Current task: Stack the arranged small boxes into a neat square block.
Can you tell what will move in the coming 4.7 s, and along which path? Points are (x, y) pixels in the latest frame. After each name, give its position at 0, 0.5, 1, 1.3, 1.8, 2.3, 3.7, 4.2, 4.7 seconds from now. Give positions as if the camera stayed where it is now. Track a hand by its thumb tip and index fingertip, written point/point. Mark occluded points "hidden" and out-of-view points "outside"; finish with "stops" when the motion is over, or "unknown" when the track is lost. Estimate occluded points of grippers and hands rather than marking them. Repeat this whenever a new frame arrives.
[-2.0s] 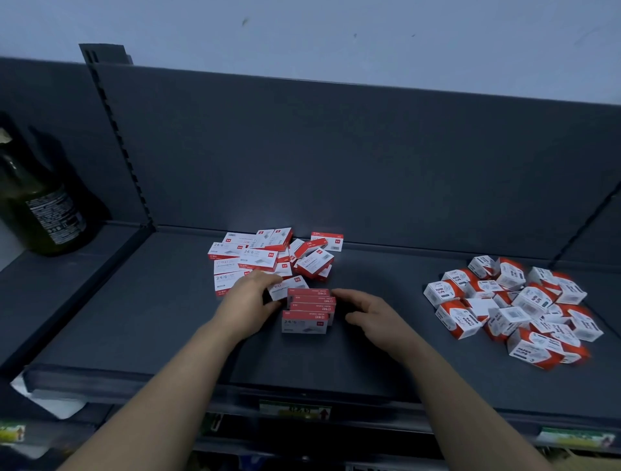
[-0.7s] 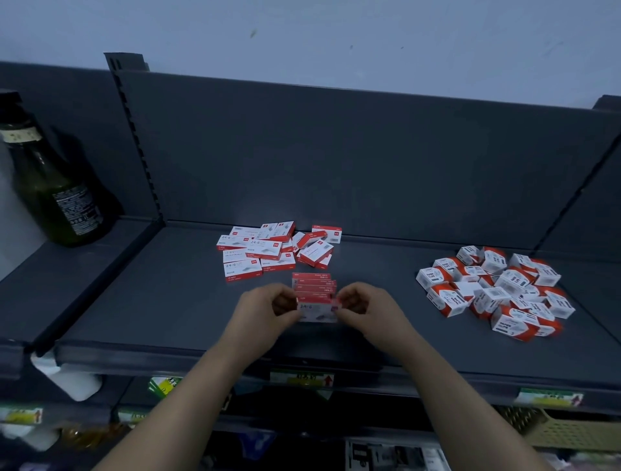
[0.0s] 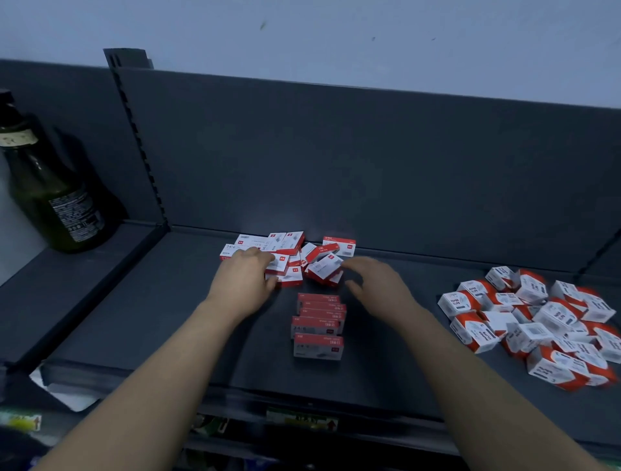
small red and white staple box: (318, 298) (318, 298) (318, 298) (318, 298) (318, 298) (318, 298) (318, 299) (317, 297) (289, 313)
small red and white staple box: (323, 307) (323, 307) (323, 307) (323, 307) (323, 307) (323, 307) (321, 307) (316, 304) (288, 320)
small red and white staple box: (322, 315) (322, 315) (322, 315) (322, 315) (322, 315) (322, 315) (321, 316) (316, 313) (285, 330)
small red and white staple box: (315, 325) (315, 325) (315, 325) (315, 325) (315, 325) (315, 325) (321, 325) (315, 322) (285, 339)
small red and white staple box: (318, 347) (318, 347) (318, 347) (318, 347) (318, 347) (318, 347) (319, 336) (313, 331) (283, 349)
small red and white staple box: (275, 262) (275, 263) (290, 269) (303, 336) (303, 348) (311, 343) (319, 345) (314, 341) (281, 359)
small red and white staple box: (325, 266) (324, 268) (374, 301) (377, 318) (379, 338) (337, 361) (318, 362) (315, 357) (279, 375)
left hand: (275, 273)/(272, 258) (271, 273)/(268, 254) (299, 282)/(301, 257) (305, 340)/(317, 315) (303, 355)/(288, 332) (301, 346)/(293, 330) (308, 308)/(311, 287) (306, 370)/(301, 280) (269, 390)/(281, 304)
right hand: (348, 278)/(339, 257) (329, 275)/(323, 255) (380, 302)/(370, 287) (376, 320)/(381, 309) (391, 332)/(374, 309) (352, 372)/(356, 356) (331, 312)/(327, 291) (321, 363)/(337, 289) (290, 390)/(304, 314)

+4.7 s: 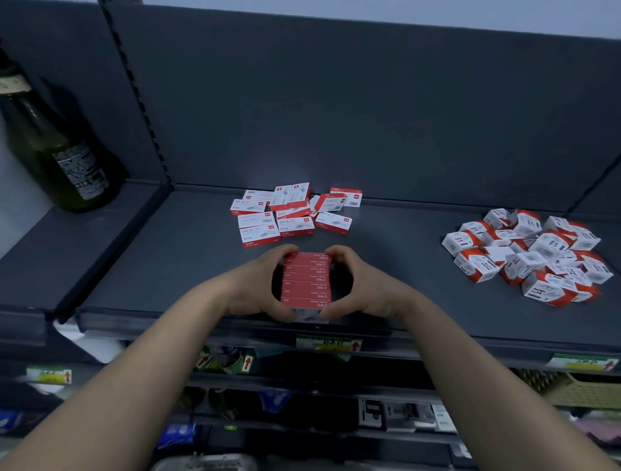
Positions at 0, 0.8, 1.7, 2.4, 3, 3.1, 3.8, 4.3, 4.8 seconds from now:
small red and white staple box: (260, 235) (266, 231) (273, 217) (359, 263) stops
small red and white staple box: (334, 222) (327, 220) (326, 236) (379, 277) (363, 276) stops
small red and white staple box: hidden hidden hidden (340, 221) (340, 221) (340, 221) (357, 226) (361, 242) (359, 253)
small red and white staple box: hidden hidden hidden (299, 210) (300, 209) (300, 209) (300, 208) (316, 197) (311, 218)
left hand: (298, 320)/(300, 247) (261, 232)/(252, 234) (264, 221)/(266, 226) (350, 251)/(354, 254) (316, 214)/(319, 216) (303, 211)/(301, 209) (307, 202)/(299, 181) (302, 204)/(313, 194) (313, 217)/(318, 205)
right hand: (318, 317)/(322, 255) (332, 232)/(325, 215) (329, 241)/(328, 230) (386, 285)/(386, 256) (384, 232)/(380, 219) (374, 227)/(369, 214) (365, 237)/(364, 220) (376, 248)/(373, 239) (375, 256)/(365, 248)

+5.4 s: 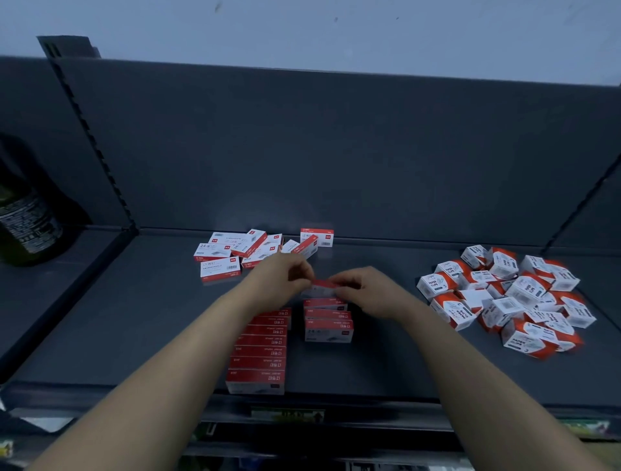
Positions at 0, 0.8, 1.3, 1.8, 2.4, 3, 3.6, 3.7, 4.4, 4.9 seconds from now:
small red and white staple box: (262, 340) (270, 340) (275, 340) (271, 341) (258, 347) (258, 346) stops
small red and white staple box: (259, 352) (268, 351) (272, 350) (269, 351) (258, 357) stops
small red and white staple box: (328, 316) (317, 355) (314, 365) (317, 362) (312, 366) (306, 364) (312, 368) stops
small red and white staple box: (329, 331) (315, 372) (309, 382) (315, 378) (307, 382) (315, 386) stops
small red and white staple box: (325, 305) (317, 345) (314, 355) (316, 351) (312, 355) stops
small red and white staple box: (321, 287) (313, 338) (311, 347) stops
small red and white staple box: (263, 251) (263, 251) (263, 251) (263, 251) (263, 251) (263, 251) (267, 249) (270, 248) (274, 244) (305, 280)
small red and white staple box: (306, 247) (306, 247) (306, 247) (306, 247) (306, 247) (306, 247) (306, 247) (305, 252) (329, 271) (352, 284)
left hand: (311, 281)/(315, 279) (283, 322)/(284, 299) (274, 319)/(269, 295) (259, 327)/(248, 294) (272, 394)/(262, 302) (271, 366)/(257, 290) (257, 262)/(266, 245) (259, 265)/(273, 241) (288, 255)/(278, 240) (289, 278)/(299, 264)
right hand: (331, 291)/(323, 286) (321, 395)/(314, 338) (318, 404)/(309, 344) (316, 414)/(334, 313) (307, 398)/(307, 341) (300, 379)/(315, 310) (328, 262)/(309, 241) (327, 257)/(304, 240) (336, 267)/(333, 264) (351, 292)/(340, 269)

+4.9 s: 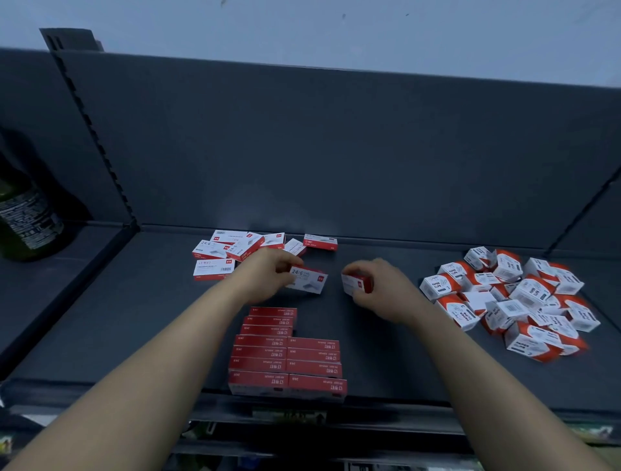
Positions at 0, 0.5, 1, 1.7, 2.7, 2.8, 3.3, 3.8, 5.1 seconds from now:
small red and white staple box: (307, 280) (306, 285) (315, 290) (318, 291) (314, 314) (314, 314) (308, 324) (315, 324) (315, 324)
small red and white staple box: (354, 285) (350, 284) (335, 304) (352, 299) (324, 327) (323, 328) (311, 335) stops
small red and white staple box: (294, 248) (294, 248) (294, 248) (294, 248) (294, 248) (294, 248) (294, 248) (294, 248) (287, 264)
small red and white staple box: (320, 242) (320, 242) (320, 242) (320, 242) (320, 242) (320, 242) (320, 242) (320, 242) (346, 277)
left hand: (291, 277)/(302, 263) (294, 277)/(302, 269) (304, 286)/(314, 281) (303, 284)/(314, 277) (278, 299)/(286, 299) (275, 298)/(283, 296) (273, 306)/(280, 305) (261, 259)/(264, 254) (279, 238)/(281, 258)
right hand: (353, 292)/(343, 269) (357, 291)/(354, 281) (342, 309)/(343, 279) (348, 295)/(339, 275) (322, 326)/(324, 319) (325, 313)/(323, 316) (320, 315)/(304, 321) (342, 275)/(339, 256) (348, 287)/(342, 267)

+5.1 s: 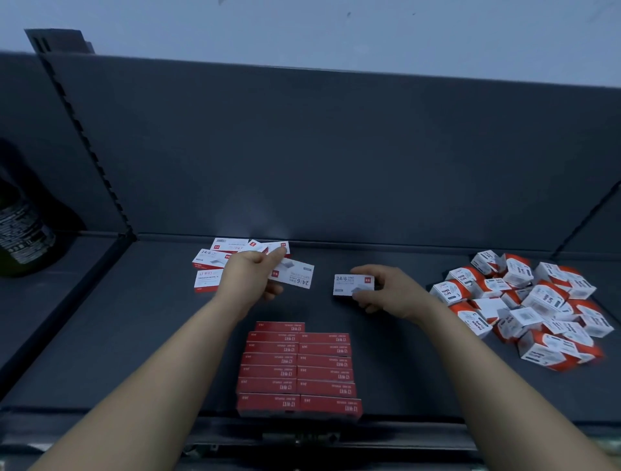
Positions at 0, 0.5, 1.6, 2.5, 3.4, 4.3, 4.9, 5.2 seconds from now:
small red and white staple box: (292, 273) (302, 294) (289, 325) (280, 316) stops
small red and white staple box: (353, 286) (360, 300) (331, 320) (280, 308) stops
small red and white staple box: (252, 249) (252, 249) (252, 249) (252, 249) (250, 256) (331, 315) (335, 324) (323, 326)
small red and white staple box: (277, 248) (277, 248) (277, 248) (277, 248) (276, 251) (382, 309) (332, 314) (323, 317)
left hand: (284, 247)/(286, 268) (300, 292)/(304, 280) (290, 311)/(299, 303) (265, 307)/(271, 297) (240, 263)/(233, 251) (327, 312)/(330, 302) (276, 303)/(270, 282) (275, 310)/(272, 290)
right hand: (357, 297)/(348, 275) (366, 302)/(366, 294) (345, 344)/(335, 320) (300, 315)/(285, 312) (275, 259)/(280, 246) (390, 319)/(379, 306) (350, 327)/(345, 296) (343, 329)/(337, 302)

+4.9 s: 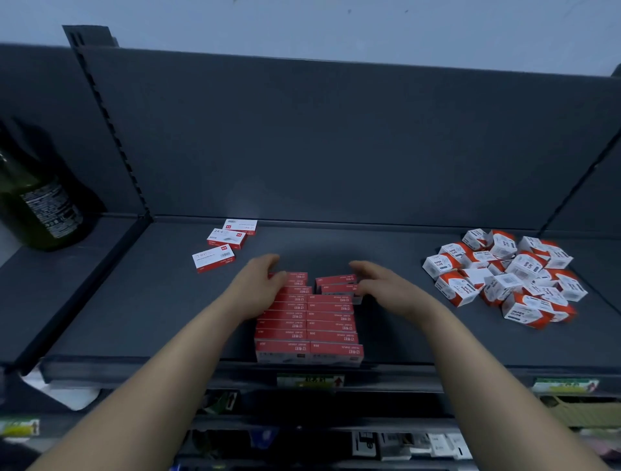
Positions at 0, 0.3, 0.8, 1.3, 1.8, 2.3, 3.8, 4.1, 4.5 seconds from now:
small red and white staple box: (213, 257) (213, 257) (212, 252) (212, 249) (205, 241) (255, 238) (329, 279) stops
small red and white staple box: (226, 238) (226, 238) (226, 238) (224, 235) (243, 242) (316, 249) (330, 271) stops
left hand: (286, 270)/(280, 253) (285, 276)/(281, 260) (235, 261)/(234, 258) (209, 262)/(203, 256) (206, 250)/(214, 243) (244, 239)/(249, 247) (311, 266)/(318, 265) (256, 231)/(258, 232) (243, 234)/(242, 222)
right hand: (353, 290)/(347, 266) (346, 291)/(340, 271) (342, 256)/(342, 252) (240, 243)/(241, 238) (250, 255)/(256, 245) (324, 253)/(326, 242) (357, 277)/(339, 272) (339, 235)/(331, 224) (316, 234)/(311, 218)

